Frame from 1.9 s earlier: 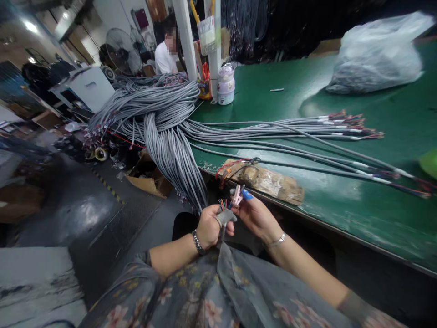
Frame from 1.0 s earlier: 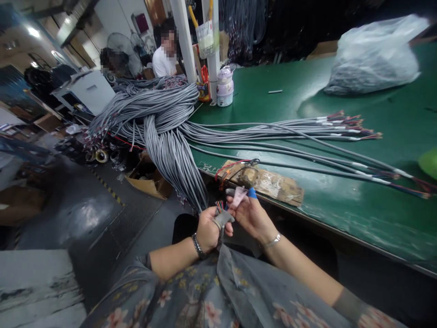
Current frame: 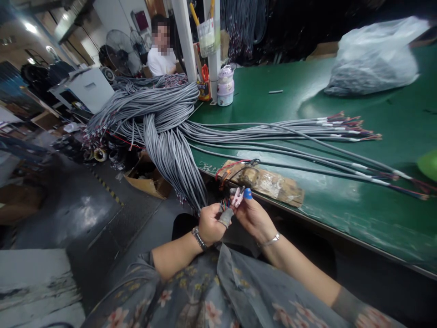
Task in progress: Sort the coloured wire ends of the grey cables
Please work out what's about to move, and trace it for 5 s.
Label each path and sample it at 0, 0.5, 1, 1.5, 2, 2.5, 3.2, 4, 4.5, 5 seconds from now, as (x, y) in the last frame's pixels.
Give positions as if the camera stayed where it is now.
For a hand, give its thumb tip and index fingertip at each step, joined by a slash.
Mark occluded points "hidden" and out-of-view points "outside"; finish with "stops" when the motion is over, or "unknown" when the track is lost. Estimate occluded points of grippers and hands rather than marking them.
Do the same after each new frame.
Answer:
lilac lidded water bottle: (225, 87) (225, 87) (225, 87) (225, 87) (225, 87) (225, 87) (240, 89) (276, 96) (405, 190) (415, 197)
grey cable with coloured wire ends: (224, 217) (219, 226) (204, 234) (202, 235) hidden hidden hidden hidden hidden hidden
left hand: (233, 211)/(231, 220) (232, 221)/(231, 218) (203, 216)/(204, 220) (164, 213)/(165, 213) (157, 188)/(159, 182) (170, 147)/(172, 138) (171, 149)/(172, 141) (165, 147)/(169, 138) (164, 143)/(166, 137) (182, 145)/(183, 139)
right hand: (244, 188)/(236, 193) (250, 196)/(243, 202) (264, 221)/(262, 217) (260, 218)/(254, 204) (210, 137)/(211, 131) (216, 99)/(234, 84) unknown

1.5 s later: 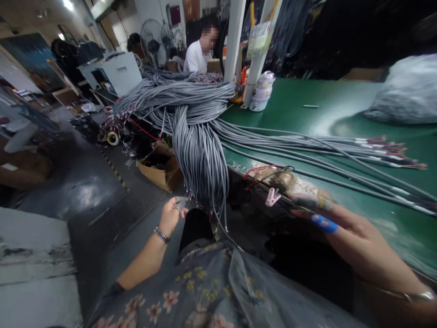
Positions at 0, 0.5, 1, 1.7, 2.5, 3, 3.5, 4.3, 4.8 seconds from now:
lilac lidded water bottle: (262, 92) (262, 92) (262, 92) (281, 96) (330, 105) outside outside outside outside
left hand: (186, 200)/(185, 201) (180, 176)/(182, 170) (196, 139)/(199, 131) (197, 142)/(199, 134) (191, 138)/(196, 131) (192, 134)/(193, 129) (211, 139)/(212, 134) stops
right hand: (310, 216)/(295, 204) (253, 133)/(253, 128) (253, 100)/(274, 89) unknown

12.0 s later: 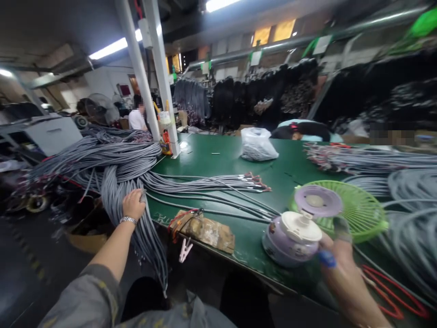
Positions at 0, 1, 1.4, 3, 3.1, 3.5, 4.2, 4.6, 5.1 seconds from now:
lilac lidded water bottle: (292, 239) (287, 230) (328, 266) hidden hidden hidden hidden hidden hidden
small bunch of grey cables with white sleeves: (222, 202) (222, 202) (222, 202) (222, 202) (222, 202) (222, 202) (230, 206) (230, 208) (227, 209)
left hand: (141, 199)/(145, 191) (143, 192)/(145, 188) (143, 194)/(147, 189) (148, 199)/(151, 194) (151, 198)/(154, 193) (167, 195)/(170, 185) (189, 195)/(190, 190) (195, 200)/(197, 192) (174, 207)/(179, 202)
right hand: (324, 230)/(328, 205) (282, 215)/(296, 197) (338, 261)/(351, 228) unknown

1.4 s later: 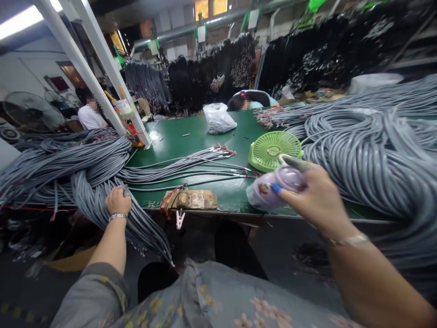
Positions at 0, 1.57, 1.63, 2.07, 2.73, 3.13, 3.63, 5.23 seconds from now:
small bunch of grey cables with white sleeves: (199, 177) (199, 177) (199, 177) (199, 177) (206, 172) (206, 173) (203, 172) outside
left hand: (125, 192)/(127, 187) (132, 196)/(134, 190) (135, 193)/(137, 188) (150, 186)/(150, 177) (171, 180)/(170, 176) (178, 182)/(177, 175) (160, 194)/(164, 188) (32, 125)/(56, 131)

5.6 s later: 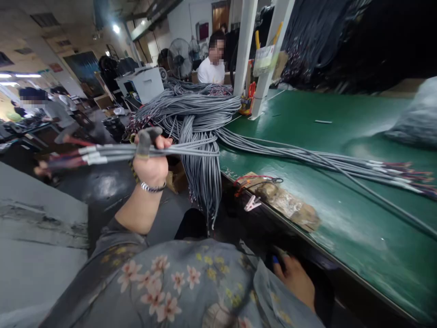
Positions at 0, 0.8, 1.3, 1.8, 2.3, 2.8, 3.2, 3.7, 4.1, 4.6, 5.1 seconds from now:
small bunch of grey cables with white sleeves: (140, 150) (215, 214) (213, 222) (193, 209) (213, 212) (217, 213) (218, 214) (218, 214) (218, 212) (219, 217) (219, 216)
left hand: (136, 128)/(156, 133) (226, 219)/(220, 227) unknown
right hand: (275, 257)/(272, 254) (230, 226)/(227, 219) (217, 224)/(215, 225) (226, 223)/(221, 225) (223, 229)/(217, 236) (221, 225)/(220, 235) (232, 216)/(235, 220) (235, 214)/(235, 220) (238, 215)/(238, 222) (237, 214)/(236, 219) (234, 214)/(235, 220)

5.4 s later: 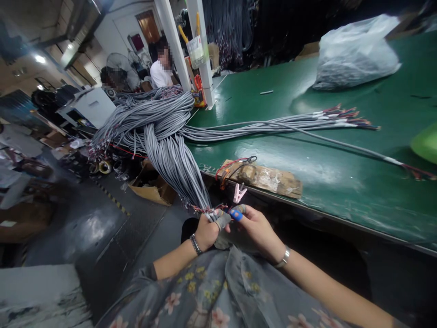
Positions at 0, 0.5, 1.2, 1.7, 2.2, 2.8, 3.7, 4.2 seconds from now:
small bunch of grey cables with white sleeves: (214, 218) (214, 217) (215, 206) (217, 203) (218, 209) (220, 207) (216, 210) (216, 209)
left hand: (231, 213)/(228, 229) (230, 212)/(229, 227) (235, 211)/(230, 218) (237, 211)/(229, 219) (240, 217)/(231, 225) (242, 209)/(237, 218) (239, 208)/(233, 223) (237, 206)/(232, 221)
right hand: (230, 210)/(234, 217) (234, 212)/(238, 218) (248, 186)/(238, 199) (242, 181)/(232, 189) (248, 181)/(233, 192) (241, 182)/(231, 191) (242, 184)/(232, 191) (246, 185)/(232, 191)

